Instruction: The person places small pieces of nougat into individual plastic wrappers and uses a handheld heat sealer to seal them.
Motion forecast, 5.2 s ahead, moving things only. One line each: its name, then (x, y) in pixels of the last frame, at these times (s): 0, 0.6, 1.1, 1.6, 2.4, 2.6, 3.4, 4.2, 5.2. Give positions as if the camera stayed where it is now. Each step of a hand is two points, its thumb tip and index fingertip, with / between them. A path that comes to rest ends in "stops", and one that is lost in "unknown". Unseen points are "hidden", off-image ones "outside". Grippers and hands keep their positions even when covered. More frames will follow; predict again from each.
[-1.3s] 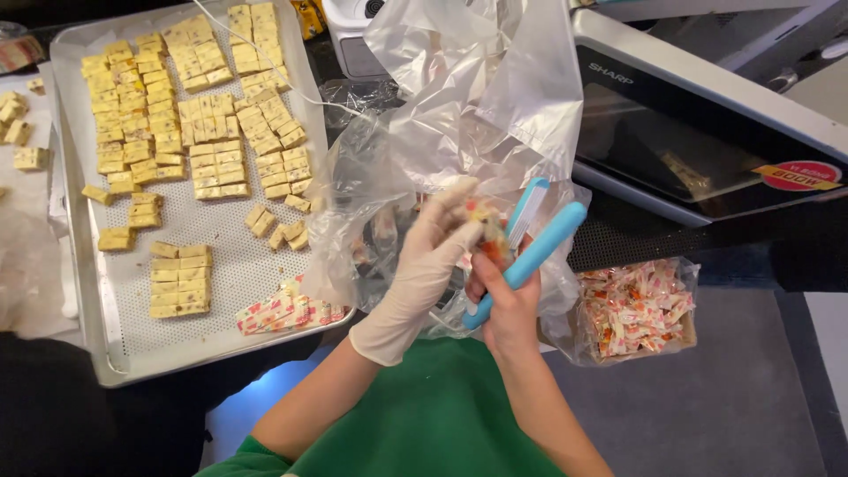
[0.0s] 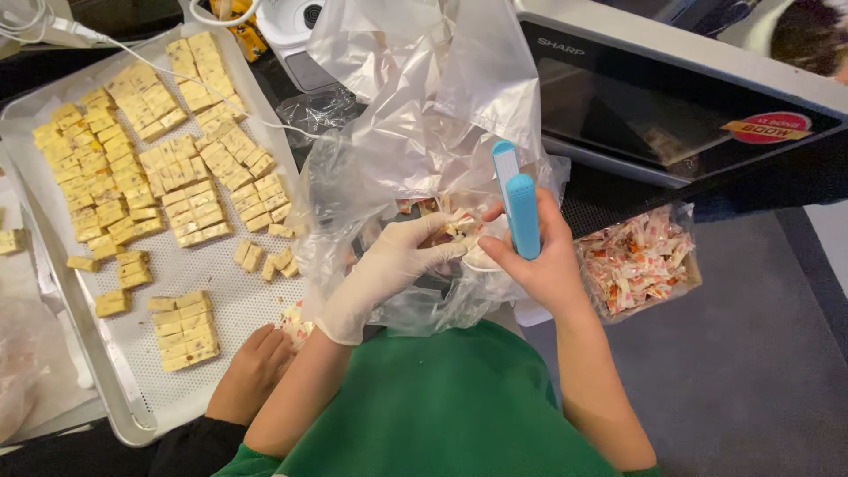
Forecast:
blue handheld heat sealer: (518, 205) (504, 205) (494, 244) (533, 232) (545, 218) (543, 213) (516, 221) (497, 243) (684, 290)
nougat piece in a patterned wrapper: (462, 225) (457, 225) (468, 255) (484, 233) (471, 222) (471, 221) (458, 226) (462, 234) (695, 267)
left hand: (473, 254)/(469, 233) (471, 246)/(467, 216) (487, 268)/(501, 266) (483, 258)/(479, 236) (473, 243)/(464, 210) (465, 238)/(459, 210) (447, 219)/(448, 226) (462, 237)/(455, 231) (446, 258)/(432, 232)
right hand: (480, 240)/(504, 201) (477, 240)/(489, 201) (474, 280)/(483, 241) (495, 257)/(523, 215) (492, 233)/(511, 189) (487, 233)/(516, 186) (501, 234)/(490, 206) (499, 231)/(483, 238) (717, 286)/(683, 278)

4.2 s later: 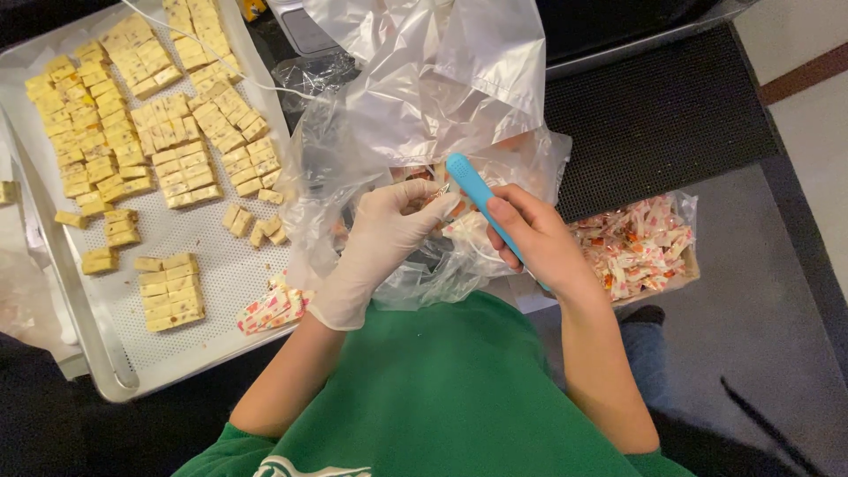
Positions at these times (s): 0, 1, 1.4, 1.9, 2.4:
blue handheld heat sealer: (492, 212) (682, 277) (686, 270) (658, 236) (531, 195)
nougat piece in a patterned wrapper: (456, 201) (695, 255) (690, 253) hidden hidden
left hand: (455, 204)/(448, 198) (440, 230)/(428, 204) (407, 134)/(359, 111) (439, 205)/(409, 192) (494, 227)/(487, 184)
right hand: (494, 200)/(478, 207) (715, 275)/(682, 266) (724, 274)/(685, 265) (693, 242)/(626, 218) (555, 196)/(540, 177)

